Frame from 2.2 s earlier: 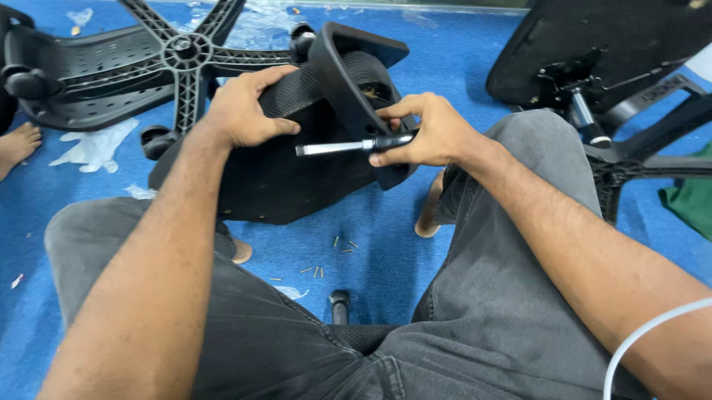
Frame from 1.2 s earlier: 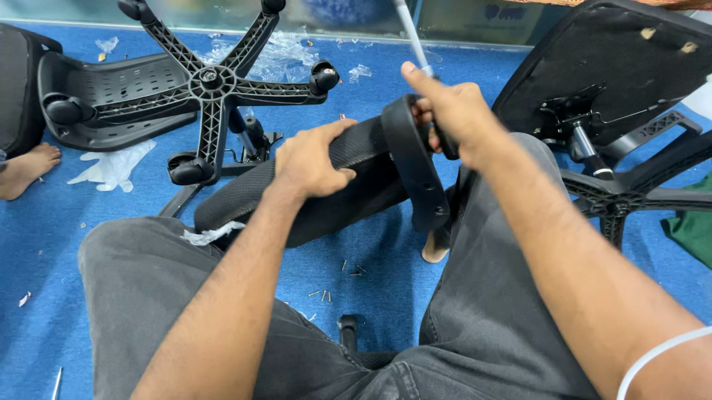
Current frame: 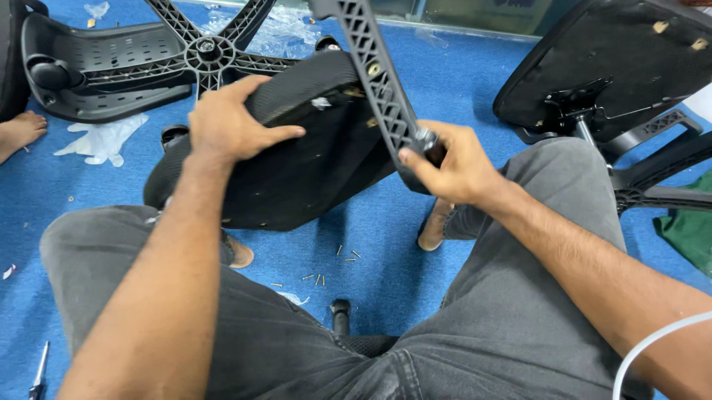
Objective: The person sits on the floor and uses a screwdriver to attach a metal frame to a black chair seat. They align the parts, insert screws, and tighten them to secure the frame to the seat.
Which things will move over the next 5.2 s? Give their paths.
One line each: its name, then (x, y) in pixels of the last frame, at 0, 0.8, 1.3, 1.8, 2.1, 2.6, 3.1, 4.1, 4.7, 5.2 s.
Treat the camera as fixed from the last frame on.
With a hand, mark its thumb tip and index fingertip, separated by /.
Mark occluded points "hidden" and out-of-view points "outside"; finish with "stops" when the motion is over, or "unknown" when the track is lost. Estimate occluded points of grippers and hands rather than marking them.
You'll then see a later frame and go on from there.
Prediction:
black padded chair seat: (291, 156) (271, 161) (280, 161) (287, 164) (283, 166) (294, 169) (294, 169) (309, 154) (311, 155) (313, 163)
black loop armrest frame: (376, 78) (327, 70) (330, 69) (342, 76) (339, 80) (340, 79) (318, 76) (537, 39) (515, 107) (435, 143)
black-handled screwdriver: (425, 140) (374, 162) (375, 139) (386, 144) (384, 151) (388, 143) (379, 144) (620, 51) (578, 78) (511, 111)
left hand: (299, 134)/(266, 83) (257, 134)/(234, 89) (266, 137)/(247, 90) (279, 146)/(260, 98) (294, 138)/(248, 102) (281, 66)/(275, 84) (304, 88)/(291, 89) (288, 160)/(262, 113) (296, 159)/(269, 112) (312, 162)/(281, 110)
right hand: (406, 157)/(403, 144) (401, 162)/(399, 144) (406, 144)/(400, 129) (412, 146)/(403, 132) (410, 148)/(397, 135) (414, 153)/(408, 130) (406, 151)/(417, 114) (601, 71)/(611, 33) (596, 63)/(551, 45) (439, 116)/(409, 118)

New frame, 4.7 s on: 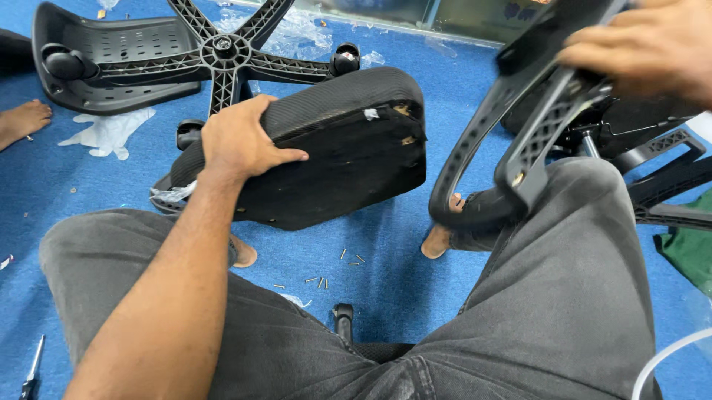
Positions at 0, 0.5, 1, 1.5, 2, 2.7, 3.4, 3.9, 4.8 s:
black padded chair seat: (320, 156) (322, 164) (308, 160) (308, 160) (308, 160) (301, 175) (288, 177) (287, 182) (255, 183)
black loop armrest frame: (528, 117) (448, 150) (419, 170) (406, 151) (381, 124) (370, 108) (360, 103) (362, 104) (371, 96)
black-handled screwdriver: (595, 91) (526, 121) (455, 152) (383, 184) (444, 109) (368, 163) (372, 178) (368, 176) (380, 179)
left hand: (304, 158)/(278, 109) (320, 162)/(291, 107) (378, 147)/(431, 35) (356, 119)/(386, 59) (332, 107)/(355, 51) (348, 115)/(290, 19) (323, 145)/(303, 94) (328, 151)/(312, 108) (396, 150)/(325, 111)
right hand: (615, 77)/(570, 56) (454, 122)/(423, 123) (405, 138)/(392, 141) (409, 137)/(368, 128) (442, 122)/(451, 128) (377, 179)/(396, 128) (399, 178)/(398, 101) (396, 174)/(410, 106) (408, 165)/(423, 120)

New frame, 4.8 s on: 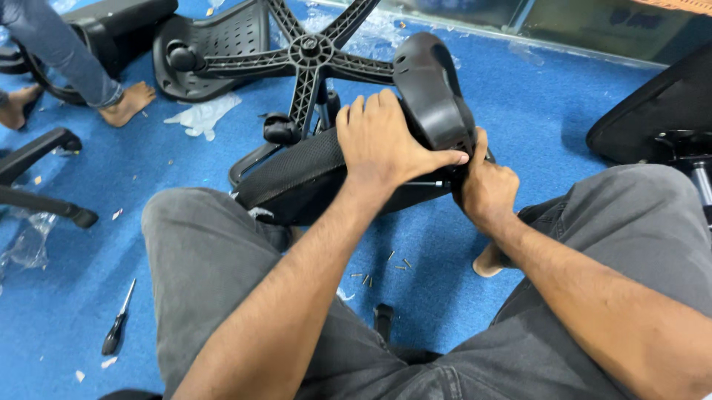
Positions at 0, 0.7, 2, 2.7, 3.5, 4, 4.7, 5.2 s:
black padded chair seat: (325, 178) (335, 175) hidden (273, 163) (327, 158) (311, 155) (336, 198) (360, 222)
black loop armrest frame: (436, 100) (443, 107) hidden hidden (415, 133) (392, 106) (372, 89) (358, 104)
black-handled screwdriver: (436, 184) (449, 185) (425, 248) (374, 245) (395, 224) (432, 130) (435, 149) (409, 147)
small metal screw: (390, 256) (390, 256) (390, 256) hidden hidden (407, 128) (431, 140) hidden
left hand: (460, 157)/(392, 114) (452, 145)/(397, 110) unknown
right hand: (466, 172)/(488, 128) (451, 200)/(479, 155) (425, 260)/(440, 266) (391, 245)/(379, 240) (400, 232)/(402, 226) (412, 138)/(413, 138) (423, 140)/(417, 145) (397, 148)/(395, 154)

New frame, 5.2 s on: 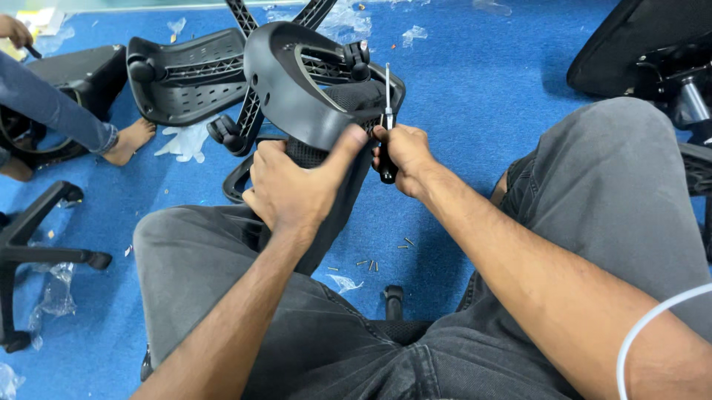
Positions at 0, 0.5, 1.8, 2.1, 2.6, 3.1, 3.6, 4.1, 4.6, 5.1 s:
black padded chair seat: (328, 206) (324, 187) (382, 175) (378, 180) (375, 180) (381, 187) (364, 176) (358, 193) (366, 193) (370, 191)
black loop armrest frame: (311, 89) (330, 97) (453, 101) (428, 102) (414, 95) (417, 91) (396, 83) (354, 89) (362, 87) (373, 88)
black-handled screwdriver: (388, 122) (402, 130) (496, 94) (458, 91) (424, 137) (433, 146) (450, 135) (388, 103) (395, 97) (389, 98)
left hand: (354, 130)/(289, 142) (322, 86)/(333, 103) (399, 71)/(416, 92) (360, 87)/(374, 78) (386, 133)/(371, 87) (391, 137)/(369, 97) (364, 121)/(330, 84) (344, 125)/(317, 93) (353, 128)/(332, 97) (360, 135)/(338, 103)
right hand: (377, 127)/(376, 133) (388, 137)/(385, 142) (438, 136)/(460, 131) (401, 133)/(431, 125) (404, 132)/(402, 136) (412, 139)/(408, 145) (417, 118)/(413, 124) (360, 122)/(358, 127) (362, 114)/(361, 119) (354, 128)/(367, 127)

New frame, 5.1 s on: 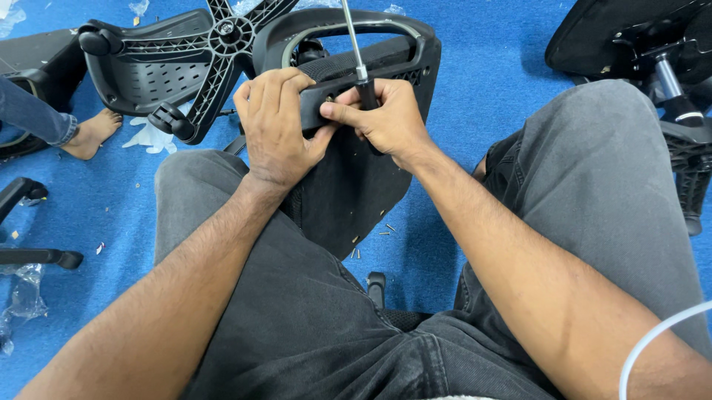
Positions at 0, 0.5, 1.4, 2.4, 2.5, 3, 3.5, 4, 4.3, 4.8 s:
black padded chair seat: (347, 172) (350, 168) (357, 160) (345, 154) stops
black loop armrest frame: (345, 64) (357, 64) (357, 63) (334, 75) (334, 76) (330, 76) (343, 72) (362, 60) (361, 55) (378, 59)
black-handled screwdriver: (363, 76) (346, 73) (336, 79) (339, 108) (338, 107) (333, 124) (349, 145) (388, 113) (388, 114) (415, 104)
small metal screw: (328, 101) (334, 111) (323, 116) hidden hidden (305, 125) (321, 126) hidden hidden hidden
left hand: (335, 116)/(309, 81) (341, 125)/(317, 91) (241, 99)/(268, 115) (300, 97)/(286, 72) (300, 97)/(287, 72) (289, 110)/(278, 79) (297, 109)/(293, 82) (327, 86)/(320, 71) (329, 85)/(324, 74) (354, 82)/(346, 77)
right hand: (328, 108)/(341, 107) (331, 130)/(348, 84) (320, 137)/(345, 90) (320, 140)/(349, 111) (320, 141)/(344, 112) (321, 149)/(328, 127) (346, 142)/(346, 120) (376, 117)/(377, 88) (372, 123)/(381, 95) (399, 116)/(396, 100)

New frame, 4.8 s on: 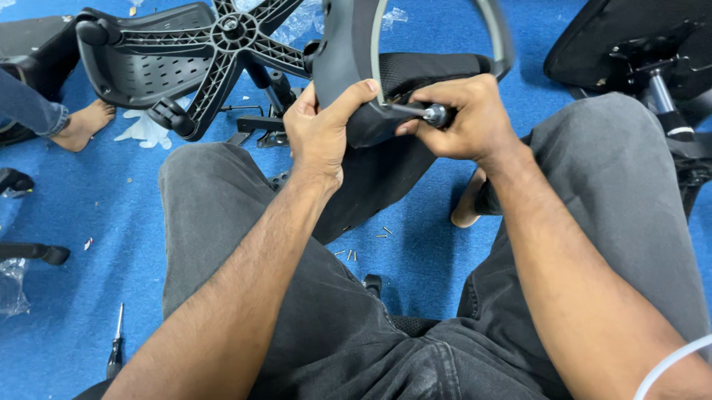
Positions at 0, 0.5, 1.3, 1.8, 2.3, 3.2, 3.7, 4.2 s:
black padded chair seat: (380, 161) (380, 161) (380, 161) (380, 161) (380, 161) (370, 174) (361, 180) (358, 181)
black loop armrest frame: (395, 64) (404, 62) (377, 60) (363, 76) (360, 72) (364, 63) (370, 77) (374, 73)
black-handled screwdriver: (428, 112) (447, 99) (405, 94) (400, 100) (399, 86) (389, 100) (395, 89) (396, 89)
left hand: (370, 87)/(360, 81) (385, 75)/(377, 79) (350, 83)/(343, 82) (346, 105)/(326, 90) (338, 99)/(328, 85) (367, 146)/(340, 73) (407, 126)/(358, 86) (380, 161)/(352, 106)
right hand: (411, 124)/(409, 107) (423, 120)/(426, 97) (390, 125)/(395, 100) (387, 138)/(393, 111) (376, 131)/(381, 108) (372, 136)/(379, 106) (381, 133)/(383, 107) (384, 130)/(386, 103)

